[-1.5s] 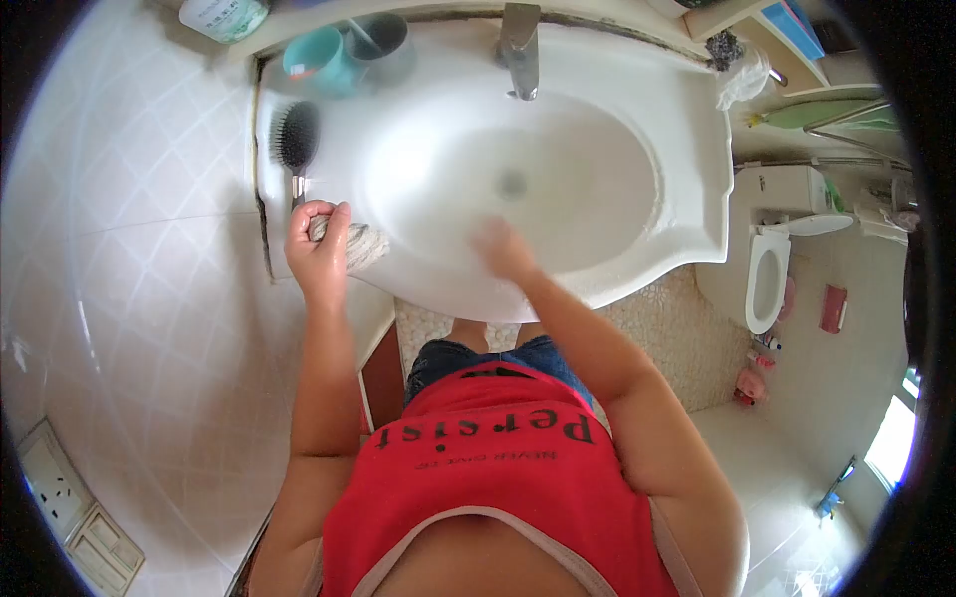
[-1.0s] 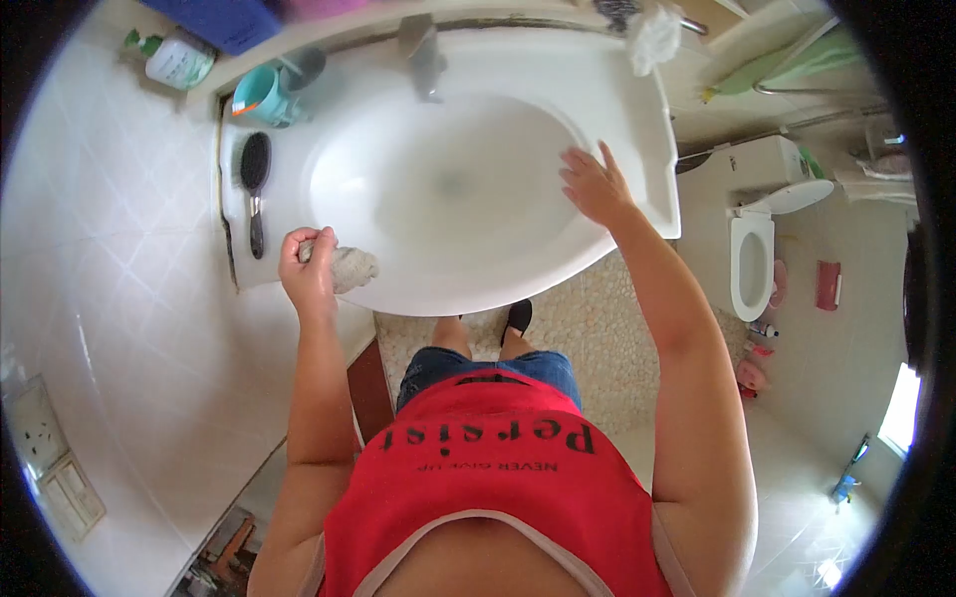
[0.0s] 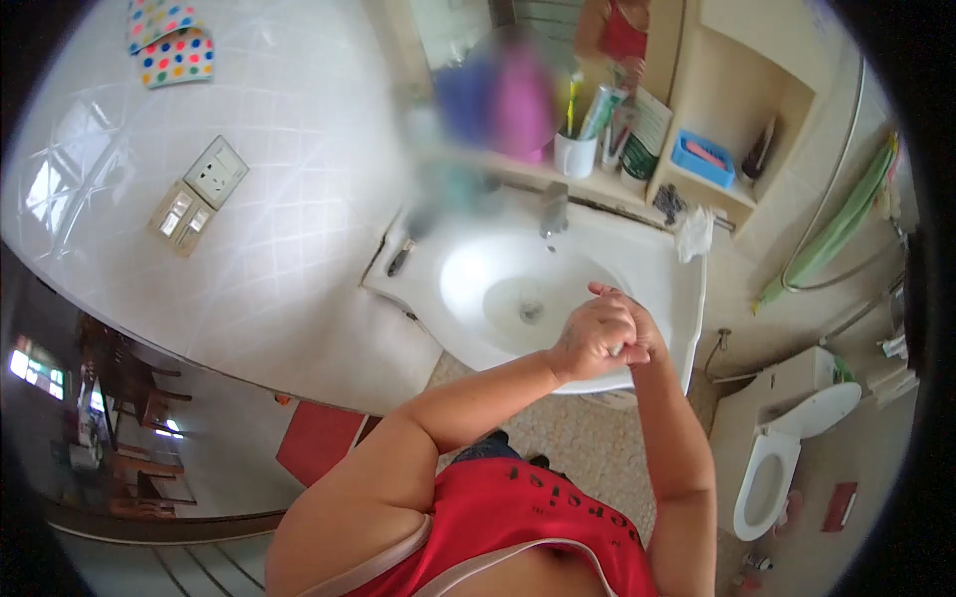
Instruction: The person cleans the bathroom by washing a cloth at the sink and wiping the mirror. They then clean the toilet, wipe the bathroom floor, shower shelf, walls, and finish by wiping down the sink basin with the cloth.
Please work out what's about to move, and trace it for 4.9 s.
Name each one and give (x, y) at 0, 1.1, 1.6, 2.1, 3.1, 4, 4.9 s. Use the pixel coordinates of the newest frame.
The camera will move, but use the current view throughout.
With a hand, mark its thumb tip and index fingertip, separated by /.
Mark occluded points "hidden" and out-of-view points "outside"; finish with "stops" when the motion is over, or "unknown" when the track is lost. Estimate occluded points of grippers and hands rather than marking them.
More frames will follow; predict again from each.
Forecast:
beige cleaning cloth: (617, 343) (563, 290) (564, 311) (576, 278) (591, 292) (576, 298) (652, 296)
left hand: (641, 357)/(626, 344) (553, 293)/(551, 278) (561, 310)/(551, 287) (545, 240)/(544, 232) (615, 241)/(603, 216) (643, 256)/(647, 242) (685, 259)/(706, 250)
right hand: (608, 296)/(593, 287) (578, 275)/(587, 271) (582, 336)/(596, 312) (618, 320)/(636, 334) (696, 319)/(704, 306) (625, 228)/(650, 223) (675, 191)/(683, 195)

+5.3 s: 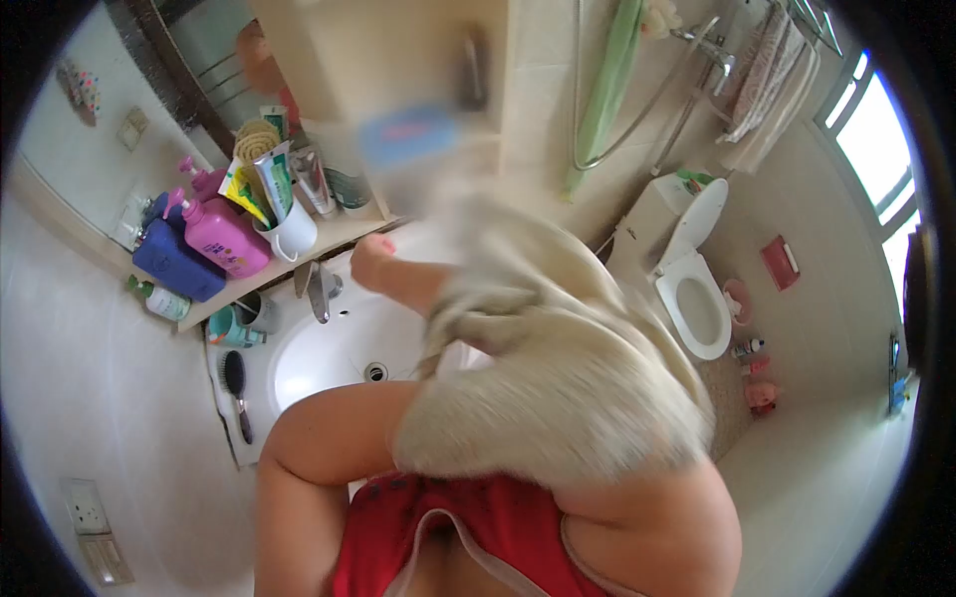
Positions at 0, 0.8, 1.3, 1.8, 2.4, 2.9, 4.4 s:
beige cleaning cloth: (553, 366) (335, 315) outside outside outside hidden (181, 125)
left hand: (421, 345)/(391, 302) (374, 322)/(379, 270) (382, 316)/(387, 301) (344, 320)/(349, 314) (308, 360)/(314, 356) (306, 386)/(311, 382) (271, 407)/(272, 402)
right hand: (379, 281)/(377, 274) (392, 301)/(383, 263) unknown

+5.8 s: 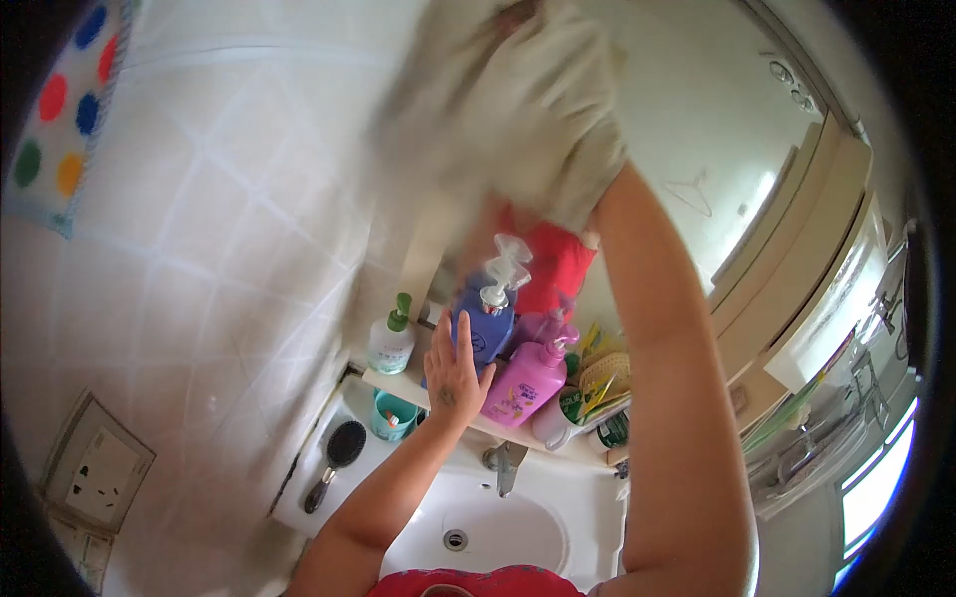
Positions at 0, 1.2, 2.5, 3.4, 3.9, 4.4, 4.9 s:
beige cleaning cloth: (515, 112) (512, 160) (772, 242) (725, 411) (680, 527) (576, 490) (547, 496)
left hand: (493, 367)/(462, 312) (486, 374)/(454, 322) (481, 376)/(440, 331) (556, 454)/(548, 415) (568, 512)/(577, 479) (471, 539)/(462, 508) (444, 548)/(438, 520)
right hand: (541, 49)/(539, 41) (508, 109)/(504, 93) (773, 211)/(781, 203) (735, 365)/(750, 350) (668, 526)/(678, 515) (555, 479)/(559, 475) (528, 487)/(532, 480)

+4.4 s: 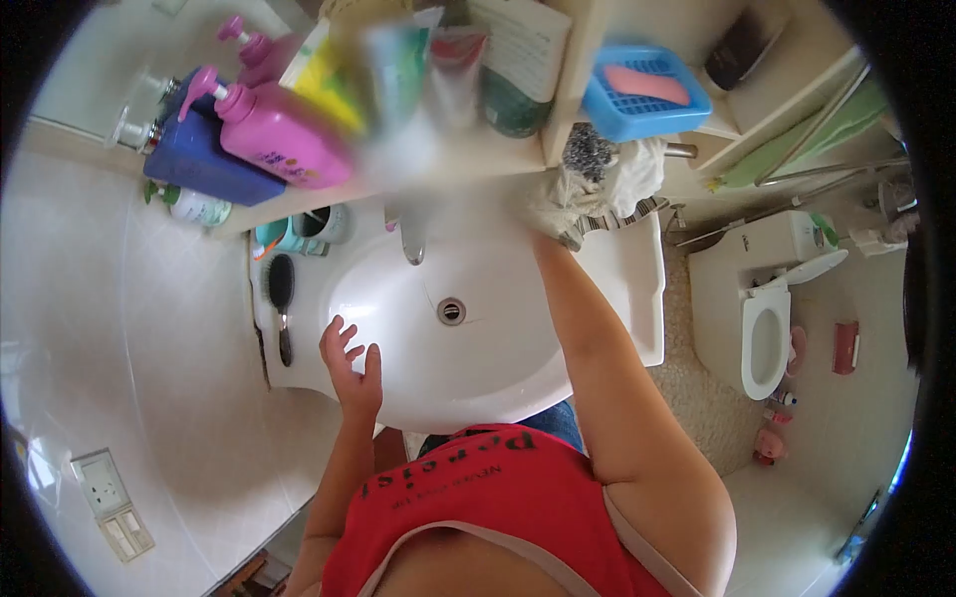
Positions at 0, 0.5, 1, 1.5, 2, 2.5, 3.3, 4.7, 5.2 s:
beige cleaning cloth: (565, 206) (509, 232) (330, 310) (330, 349) (553, 381) (588, 239) (648, 273) (388, 399) (638, 332)
black hairbrush: (282, 303) (282, 303) (276, 306) (249, 310) (273, 295) stops
left hand: (373, 350)/(339, 319) (367, 363)/(339, 336) (290, 341)/(277, 329) (265, 348)/(255, 340) (280, 332)/(263, 320) (293, 356)/(272, 342) (350, 383)/(327, 366) (384, 395)/(378, 377) (622, 365)/(643, 342)
right hand: (522, 198)/(529, 190) (474, 228)/(477, 215) (311, 326)/(309, 313) (330, 391)/(325, 378) (527, 387)/(528, 368) (556, 234)/(565, 215) (633, 286)/(638, 261) (520, 416)/(517, 408) (597, 454)/(597, 447)

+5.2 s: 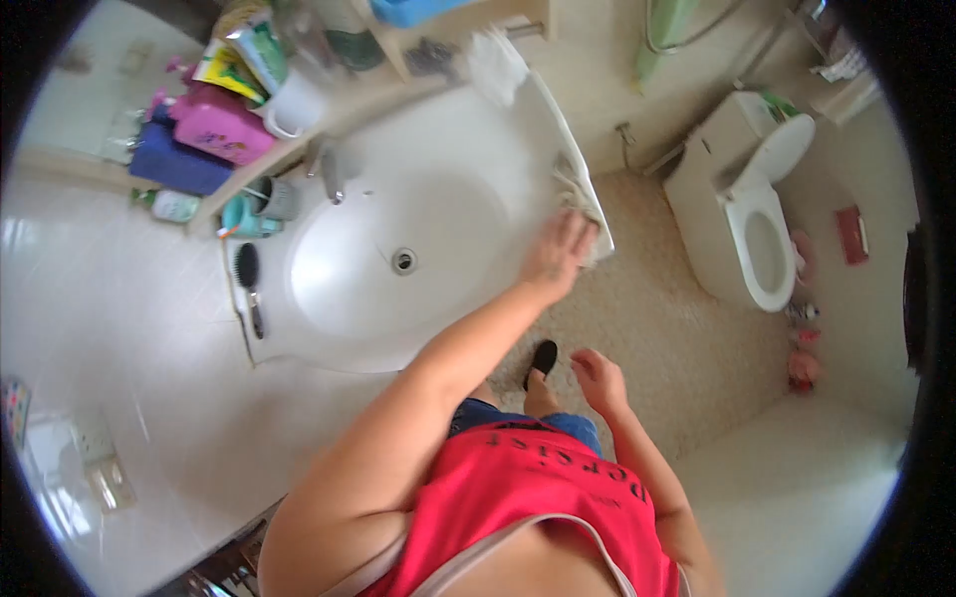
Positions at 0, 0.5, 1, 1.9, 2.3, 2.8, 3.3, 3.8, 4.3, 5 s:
beige cleaning cloth: (578, 216) (587, 257) (698, 226) (821, 344) (847, 304) (786, 224) (774, 283) (748, 239) (771, 191) (746, 190)
white toilet lid: (775, 155) (775, 155) (775, 155) (775, 150) (793, 244) (766, 244) stops
left hand: (575, 257)/(586, 225) (561, 291)/(584, 278) (701, 231)/(703, 212) (787, 137)/(782, 127) (804, 291)/(809, 278) (734, 265)/(731, 256) (741, 215)/(725, 204) (732, 208)/(716, 217) (723, 214)/(710, 220) (735, 199)/(728, 194)
right hand: (577, 365)/(577, 359) (656, 422)/(658, 418) (723, 310)/(721, 298) (828, 342)/(822, 343) (849, 301)/(847, 306) (772, 211)/(776, 206) (770, 287)/(774, 282) (748, 248)/(746, 243) (754, 180)/(756, 180) (735, 187)/(734, 188)

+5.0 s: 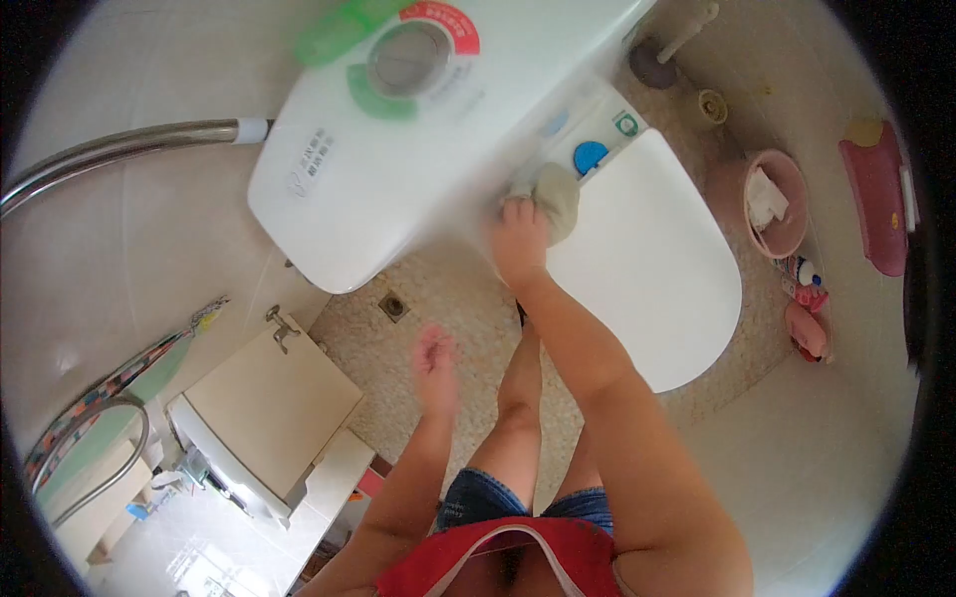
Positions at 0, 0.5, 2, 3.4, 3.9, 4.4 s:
beige cleaning cloth: (544, 201) (653, 266) outside (634, 119) (461, 275) (579, 151)
green scrub brush: (351, 25) outside (204, 278) (297, 69) (296, 80) (308, 81)
left hand: (442, 339)/(434, 325) (384, 18)/outside (239, 308)/(251, 302) (338, 125)/(312, 97) (333, 127)/(307, 98) (337, 125)/(315, 95)
right hand: (499, 228)/(506, 223) (679, 262)/(672, 196) (500, 49)/(495, 13) (619, 101)/(631, 100) (494, 222)/(505, 212) (567, 179)/(568, 174)

